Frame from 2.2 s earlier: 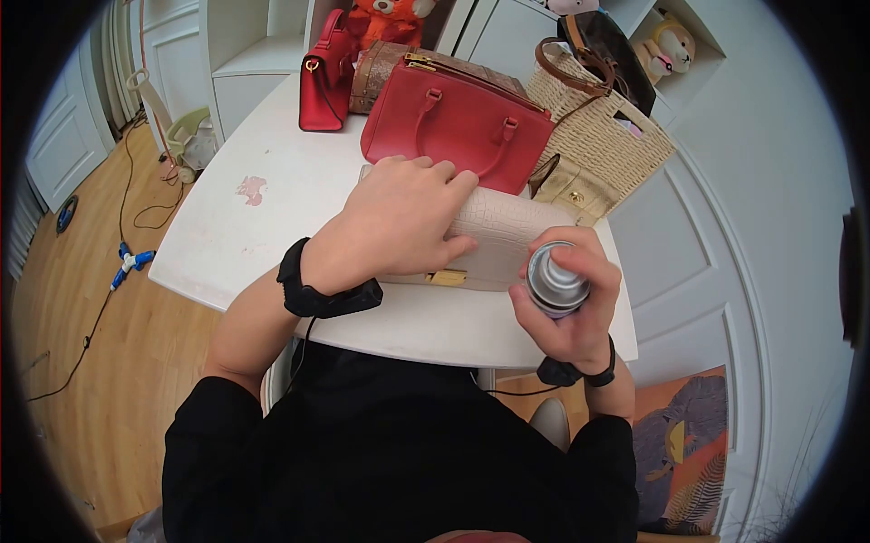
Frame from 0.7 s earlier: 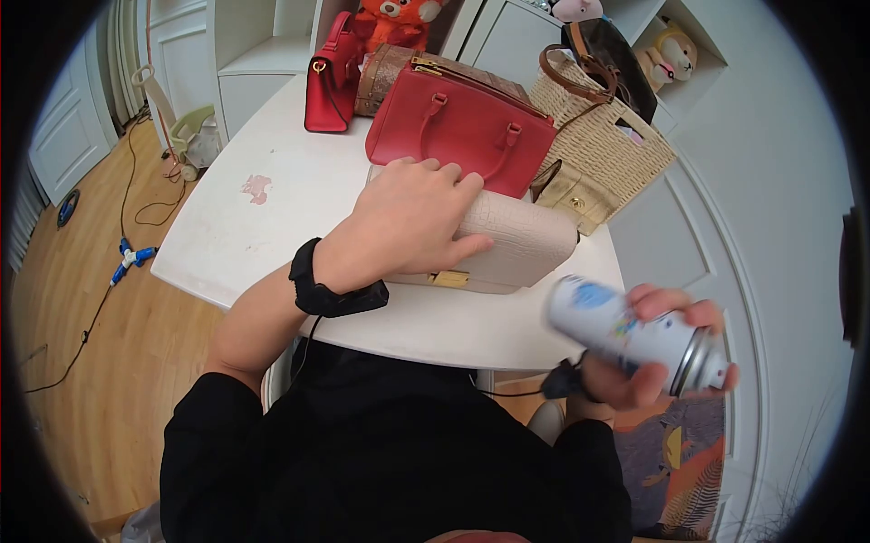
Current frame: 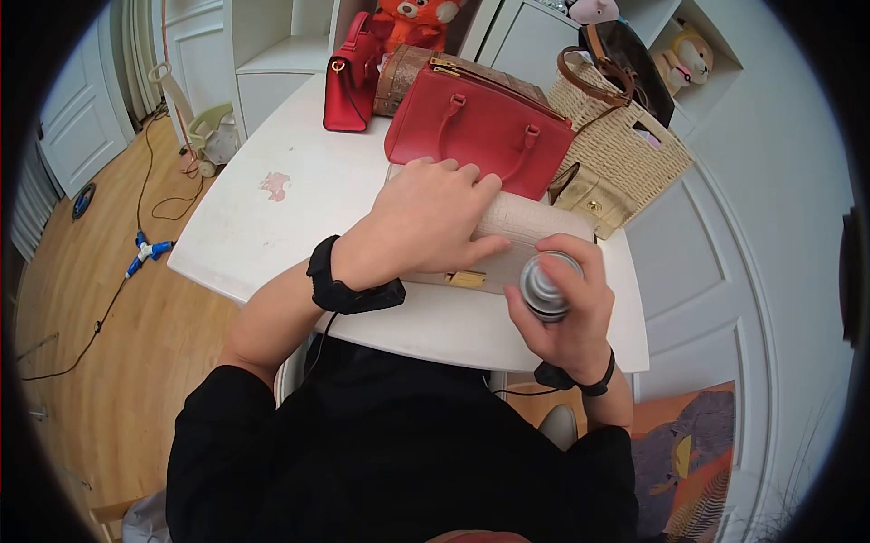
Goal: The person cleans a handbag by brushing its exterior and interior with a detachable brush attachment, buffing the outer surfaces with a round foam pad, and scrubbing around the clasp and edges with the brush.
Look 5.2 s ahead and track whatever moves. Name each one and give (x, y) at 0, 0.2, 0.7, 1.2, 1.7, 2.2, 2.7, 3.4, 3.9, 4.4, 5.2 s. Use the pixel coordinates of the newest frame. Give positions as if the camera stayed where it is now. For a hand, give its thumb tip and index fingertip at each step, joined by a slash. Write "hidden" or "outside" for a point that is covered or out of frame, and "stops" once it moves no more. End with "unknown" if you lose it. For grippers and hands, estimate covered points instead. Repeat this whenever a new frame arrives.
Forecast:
beige crocodile-pattern handbag: (500, 233) (498, 233) (499, 234) (501, 237) (495, 241) (472, 245) (439, 226) (436, 233) stops
white and blue spray can: (546, 288) (532, 277) (529, 273) (620, 268) (650, 228) (641, 236) (645, 238) (636, 228) stops
black brush attachment with white bristles: hidden hidden hidden hidden (593, 240) (593, 240) (593, 240) (585, 235) (492, 248) (500, 197) (506, 258)
left hand: (496, 243)/(482, 190) (493, 241)/(481, 189) (492, 241)/(482, 188) (496, 239)/(495, 181) (468, 241)/(507, 195) (416, 196)/(478, 182) (419, 151)/(461, 149) (464, 191)/(467, 184) (461, 192)/(464, 181) (467, 184)/(477, 169) (468, 187)/(472, 180)
right hand: (509, 290)/(535, 258) (510, 276)/(520, 245) (506, 275)/(515, 242) (571, 253)/(620, 239) (657, 199)/(682, 200) (636, 211)/(665, 210) (639, 213)/(676, 215) (571, 232)/(583, 217) (493, 270)/(501, 212) (505, 250)/(487, 192) (505, 283)/(497, 221)

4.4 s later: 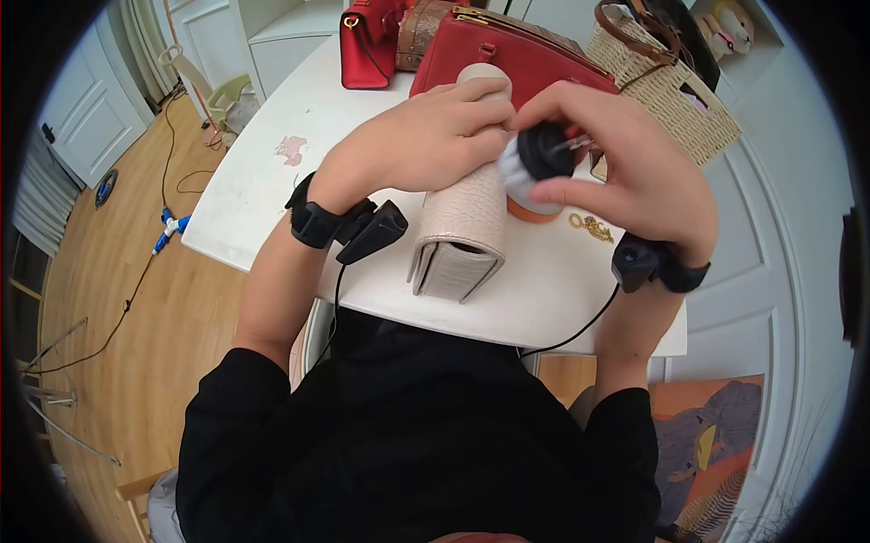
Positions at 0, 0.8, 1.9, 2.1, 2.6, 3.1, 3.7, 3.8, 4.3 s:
black brush attachment with white bristles: (540, 155) (546, 231) (529, 233) (518, 219) (508, 319) (532, 223) (610, 149) (609, 149) (562, 326)
left hand: (499, 140)/(512, 123) (501, 144)/(505, 136) (501, 132)/(514, 132) (506, 139)/(518, 142) (496, 121)/(517, 115) (505, 131)/(521, 123) (527, 149)/(532, 141) stops
right hand: (545, 220)/(523, 149) (545, 261)/(536, 185) (530, 272)/(513, 201) (535, 271)/(510, 195) (531, 351)/(495, 274) (534, 261)/(524, 169) (581, 177)/(587, 112) (582, 178)/(585, 113) (580, 350)/(557, 286)

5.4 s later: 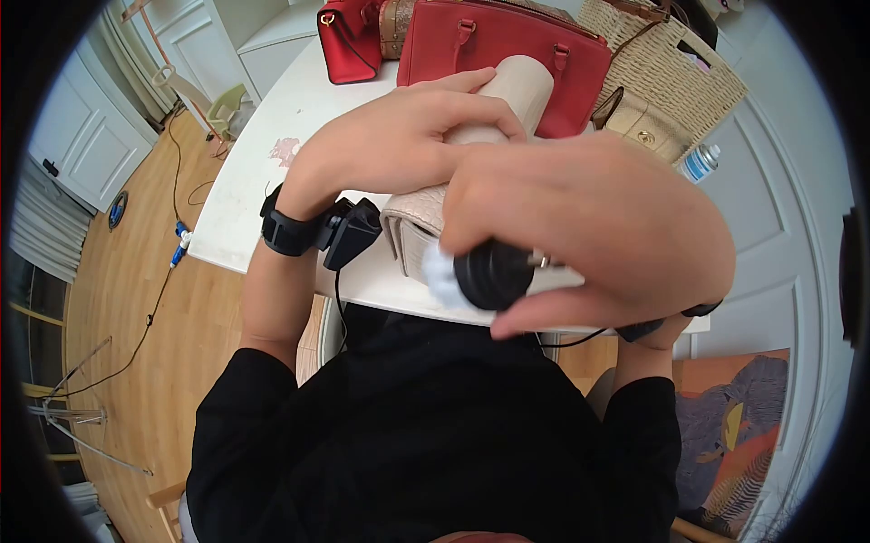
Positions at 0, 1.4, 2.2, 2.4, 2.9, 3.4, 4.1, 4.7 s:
beige crocodile-pattern handbag: (432, 204) (412, 177) (466, 159) (476, 160) (447, 148) (398, 151) (398, 164) (405, 168)
black brush attachment with white bristles: (483, 271) (465, 214) (553, 123) (563, 119) (509, 149) (429, 245) (434, 245) (495, 170)
left hand: (482, 160)/(514, 137) (463, 133)/(491, 110) (488, 85)/(518, 79) (486, 79)/(520, 81) (435, 45)/(468, 38) (385, 27)/(427, 22) (350, 16)/(409, 11) (375, 15)/(444, 19)
right hand: (504, 291)/(479, 216) (481, 265)/(443, 191) (539, 126)/(556, 111) (548, 117)/(570, 109) (495, 162)/(514, 131) (430, 275)/(420, 218) (435, 270)/(428, 214) (478, 185)/(499, 156)

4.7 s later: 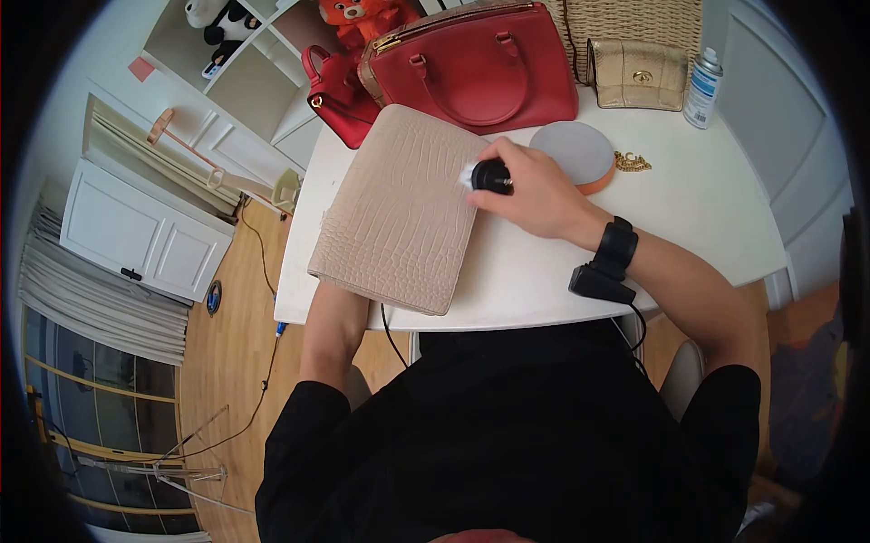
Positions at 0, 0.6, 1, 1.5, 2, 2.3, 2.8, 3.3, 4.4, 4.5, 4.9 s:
beige crocodile-pattern handbag: (404, 206) (404, 207) (404, 207) (404, 207) (414, 196) (413, 178) (407, 185) (405, 194) (407, 210) (406, 217) (420, 198)
black brush attachment with white bristles: (487, 176) (481, 219) (490, 205) (492, 214) (498, 219) (497, 228) (494, 221) (496, 229) (495, 202) (495, 206) (496, 188)
left hand: (319, 102)/(376, 74) (320, 105)/(388, 75) (325, 139)/(386, 110) (328, 151)/(380, 131) (358, 142)/(405, 127) (365, 146)/(398, 129) (341, 165)/(374, 142) (348, 147)/(387, 130) (321, 175)/(357, 160) (336, 149)/(369, 137) (378, 125)/(415, 120)
right hand: (474, 197)/(488, 162) (457, 233)/(485, 215) (466, 196)/(497, 224) (473, 224)/(488, 224) (484, 237)/(487, 205) (484, 248)/(490, 209) (480, 241)/(487, 208) (484, 247)/(488, 212) (481, 219)/(489, 188) (480, 221)/(489, 191) (486, 209)/(490, 162)

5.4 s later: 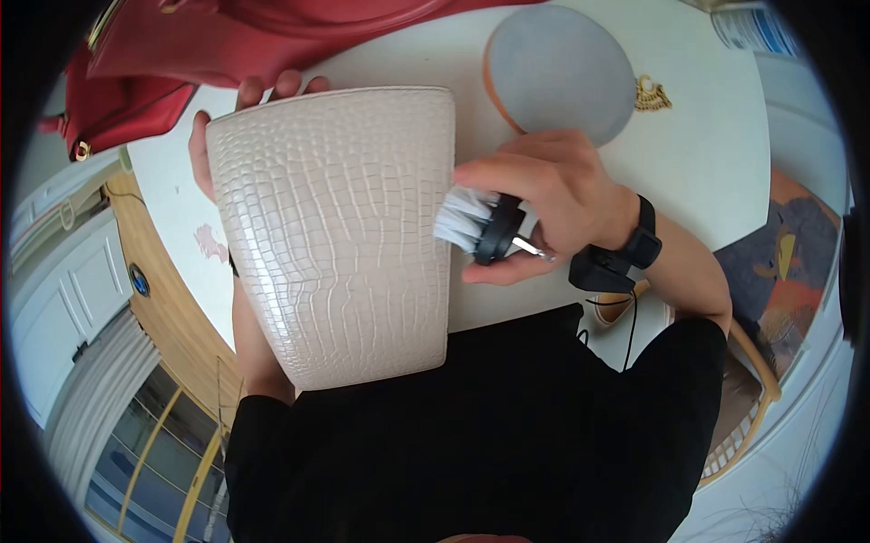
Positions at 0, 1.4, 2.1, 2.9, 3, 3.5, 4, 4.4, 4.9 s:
beige crocodile-pattern handbag: (343, 231) (324, 219) (341, 224) (339, 203) (338, 208) (339, 202) (331, 206) (330, 217) (326, 202)
black brush attachment with white bristles: (487, 225) (504, 219) (297, 172) (346, 312) (334, 259) (374, 339) (350, 288) (280, 137) (324, 275)
left hand: (191, 134)/(243, 96) (246, 115)/(291, 70) (253, 108)/(266, 67) (253, 103)/(275, 66) (252, 104)/(274, 67) stops
right hand: (464, 262)/(456, 179) (492, 261)/(470, 173) (344, 217)/(261, 157) (379, 322)/(310, 278) (373, 295)/(302, 248) (407, 353)/(345, 318) (359, 292)/(326, 250) (297, 199)/(265, 112) (351, 303)/(292, 250)

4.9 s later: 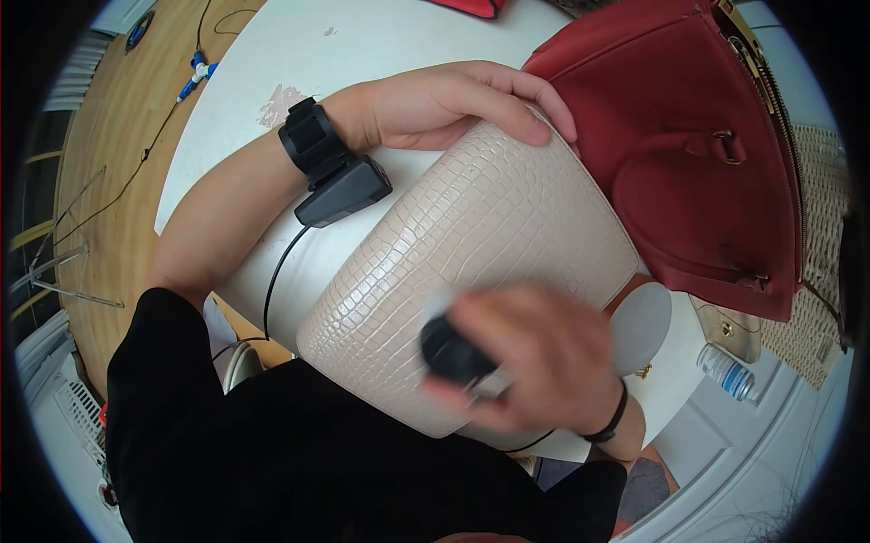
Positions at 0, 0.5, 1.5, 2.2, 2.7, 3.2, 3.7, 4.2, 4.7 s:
black brush attachment with white bristles: (455, 345) (411, 390) (415, 381) (503, 313) (410, 410) (447, 382) (567, 323) (622, 277) (566, 331)
right hand: (440, 378)/(458, 300) (417, 412)/(424, 332) (416, 382)/(428, 321) (467, 356)/(512, 280) (421, 441)/(421, 378) (444, 403)/(472, 340) (541, 342)/(589, 289) (582, 311)/(631, 261) (527, 396)/(557, 332)

